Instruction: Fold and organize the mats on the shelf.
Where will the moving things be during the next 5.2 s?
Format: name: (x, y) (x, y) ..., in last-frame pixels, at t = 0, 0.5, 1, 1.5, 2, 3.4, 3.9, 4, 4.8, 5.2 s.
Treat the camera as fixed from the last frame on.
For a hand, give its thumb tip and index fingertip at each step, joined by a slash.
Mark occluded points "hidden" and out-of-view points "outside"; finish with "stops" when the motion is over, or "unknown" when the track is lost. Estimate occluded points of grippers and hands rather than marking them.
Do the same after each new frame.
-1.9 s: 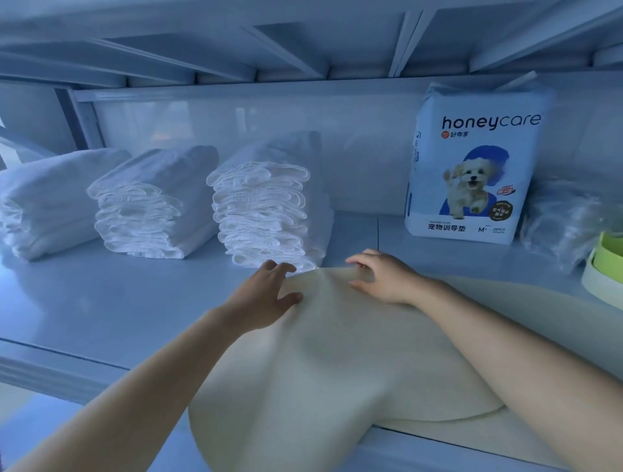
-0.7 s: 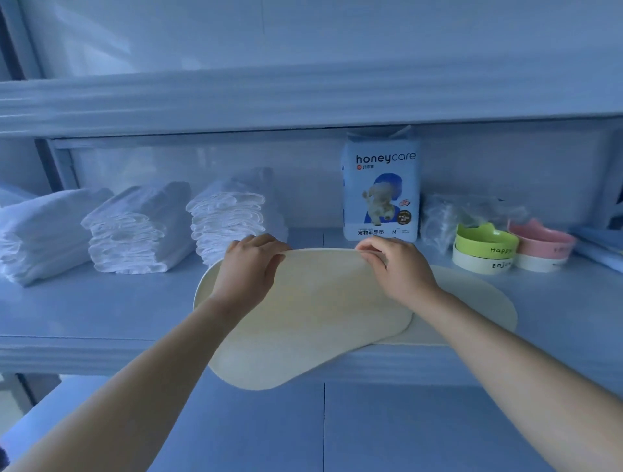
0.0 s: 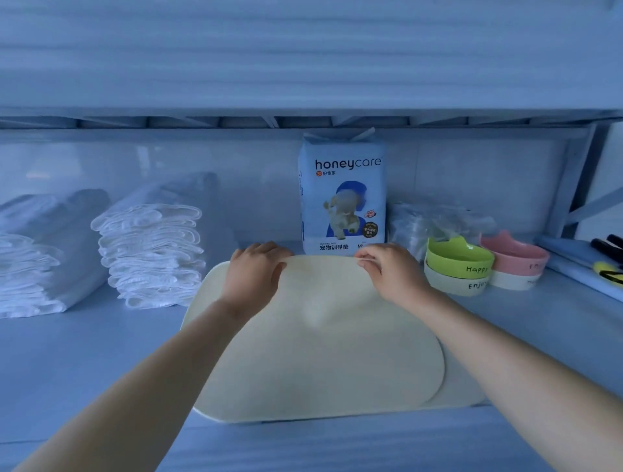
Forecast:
smaller cream oval mat: (316, 341) (322, 353) (355, 349) (354, 348) (350, 345) (309, 357) (339, 346) stops
left hand: (280, 259)/(289, 251) (294, 293)/(295, 280) (321, 284)/(321, 277) (320, 303)/(324, 289) (323, 313)/(319, 289) (270, 358)/(274, 323) (302, 343)/(304, 309) (304, 341)/(305, 308) (298, 335)/(299, 311) (223, 352)/(235, 333)
right hand: (362, 258)/(357, 257) (345, 287)/(347, 283) (380, 282)/(374, 285) (373, 281)/(365, 280) (346, 317)/(333, 299) (285, 339)/(291, 315) (313, 327)/(322, 304) (316, 326)/(324, 303) (331, 327)/(339, 304) (272, 348)/(277, 331)

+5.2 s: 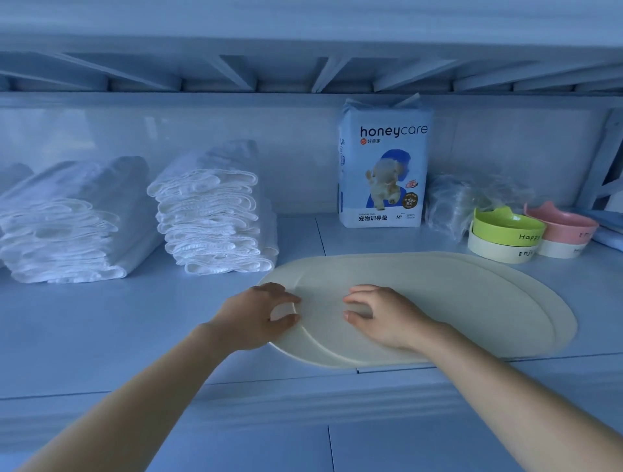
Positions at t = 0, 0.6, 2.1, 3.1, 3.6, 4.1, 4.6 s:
smaller cream oval mat: (421, 307) (413, 307) (429, 304) (451, 304) (471, 298) (481, 296) (480, 298)
larger cream oval mat: (419, 311) (407, 310) (431, 311) (455, 309) (466, 304) stops
left hand: (298, 312)/(304, 296) (276, 310)/(274, 275) (409, 297)/(419, 286) (432, 291)/(428, 272) (468, 295)/(450, 274) (457, 285)/(460, 277) (465, 294)/(455, 276)
right hand: (344, 310)/(341, 295) (368, 310)/(367, 294) (467, 278)/(449, 279) (473, 303)/(463, 282) (486, 292)/(477, 273) (487, 293)/(471, 276) (490, 292)/(469, 276)

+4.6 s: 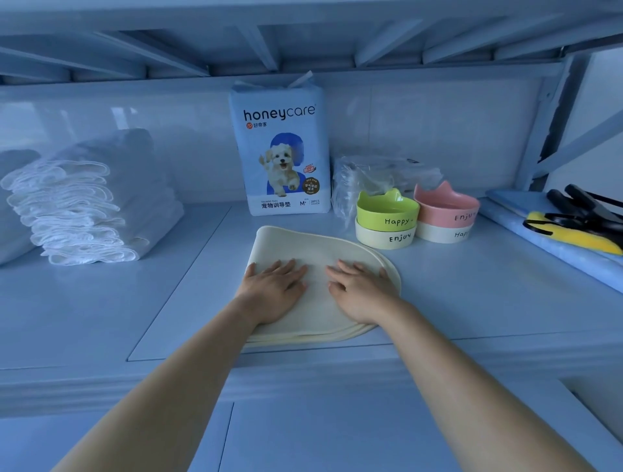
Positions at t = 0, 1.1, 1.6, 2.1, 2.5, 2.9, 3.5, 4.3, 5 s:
smaller cream oval mat: (315, 286) (314, 285) (305, 287) (310, 295) (310, 293) (278, 279) (280, 265) (279, 272) (295, 247)
larger cream oval mat: (319, 291) (320, 290) (309, 292) (309, 298) (306, 295) (274, 281) (275, 269) (280, 273) (289, 253)
left hand: (304, 281)/(308, 263) (286, 280)/(302, 278) (237, 267)/(271, 264) (268, 251)/(258, 244) (265, 256)/(264, 225) (241, 245)/(253, 215) (253, 222)/(274, 197) (239, 246)/(234, 235) (267, 214)/(278, 199)
right hand: (331, 280)/(324, 263) (339, 283)/(338, 273) (345, 272)/(339, 264) (323, 265)/(319, 253) (314, 255)/(312, 243) (297, 245)/(300, 232) (295, 227)/(309, 206) (288, 230)/(299, 217) (334, 224)/(341, 208)

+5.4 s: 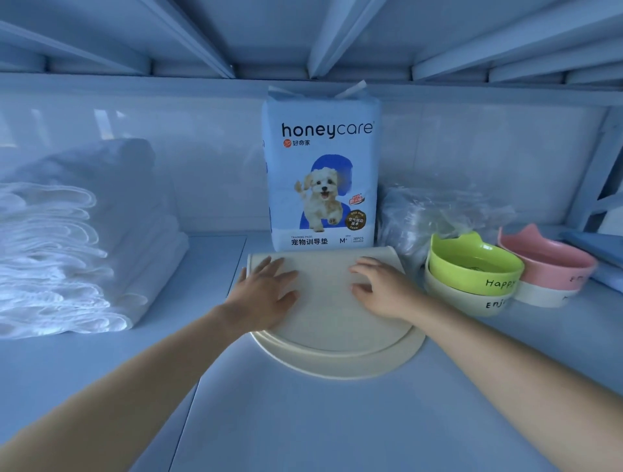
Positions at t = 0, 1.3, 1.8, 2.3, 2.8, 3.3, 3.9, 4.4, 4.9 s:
smaller cream oval mat: (329, 300) (342, 294) (344, 297) (329, 294) (327, 298) (323, 279) stops
larger cream oval mat: (333, 313) (352, 309) (356, 311) (335, 307) (330, 309) (325, 293) stops
left hand: (294, 288)/(297, 267) (346, 379)/(347, 316) (343, 323)/(338, 302) (284, 259)/(285, 244) (301, 264)/(295, 240) (297, 255)/(295, 232) (322, 295)/(317, 277) (259, 303)/(256, 295) outside
right hand: (351, 282)/(348, 264) (365, 356)/(340, 311) (355, 301)/(343, 283) (338, 275)/(332, 244) (340, 276)/(344, 255) (348, 249)/(338, 236) (336, 290)/(329, 275) (287, 304)/(283, 289) outside

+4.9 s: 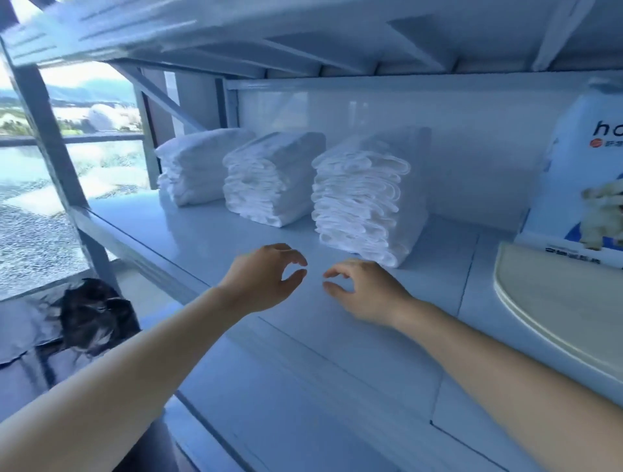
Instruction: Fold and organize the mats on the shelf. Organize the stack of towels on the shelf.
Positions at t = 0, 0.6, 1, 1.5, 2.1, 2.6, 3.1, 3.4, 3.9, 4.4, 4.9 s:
short stack of white towels: (198, 165) (198, 165) (198, 165) (198, 165) (208, 165) (215, 164) (220, 162) (217, 160) (215, 160) (216, 159) (206, 154)
left hand: (303, 267)/(306, 263) (198, 229)/(203, 229) (196, 211)/(200, 209) (167, 198)/(171, 194) (170, 192)/(169, 158) (189, 192)/(184, 156) (194, 190)/(196, 165) (191, 186)/(196, 170) (184, 185)/(199, 181) (193, 193)/(203, 180) (177, 172)/(185, 158)
right hand: (321, 280)/(319, 271) (222, 233)/(226, 231) (217, 219)/(219, 215) (184, 207)/(186, 193) (179, 188)/(180, 154) (193, 188)/(195, 154) (210, 183)/(206, 152) (206, 191)/(205, 160) (195, 190)/(202, 180) (196, 190)/(206, 180) (184, 167)/(195, 153)

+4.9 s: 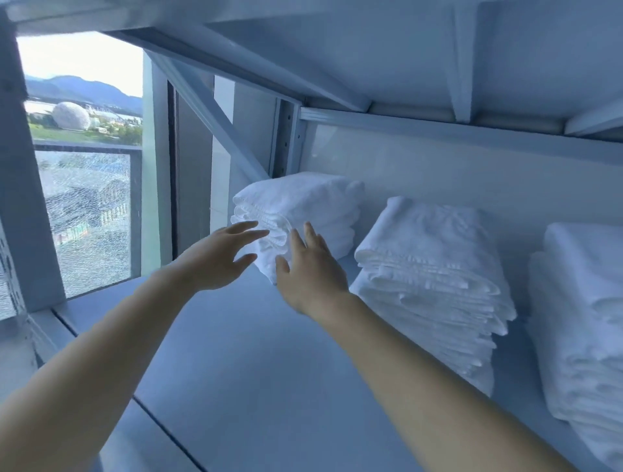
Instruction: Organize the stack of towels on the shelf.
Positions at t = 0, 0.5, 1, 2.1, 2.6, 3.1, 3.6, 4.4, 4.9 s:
medium stack of white towels: (433, 282) (433, 282) (428, 287) (399, 260) (392, 254) stops
left hand: (254, 253)/(268, 228) (390, 289)/(416, 253) (397, 336)/(433, 305) (350, 282)/(363, 255) (325, 289)/(339, 254) (277, 279)/(283, 257) (279, 268)/(294, 264) (346, 287)/(366, 256) (324, 278)/(365, 260)
right hand: (280, 253)/(294, 225) (419, 281)/(432, 236) (464, 364)/(466, 300) (414, 327)/(418, 275) (396, 318)/(401, 265) (388, 309)/(385, 264) (395, 323)/(395, 278) (402, 323)/(421, 267) (403, 316)/(415, 261)

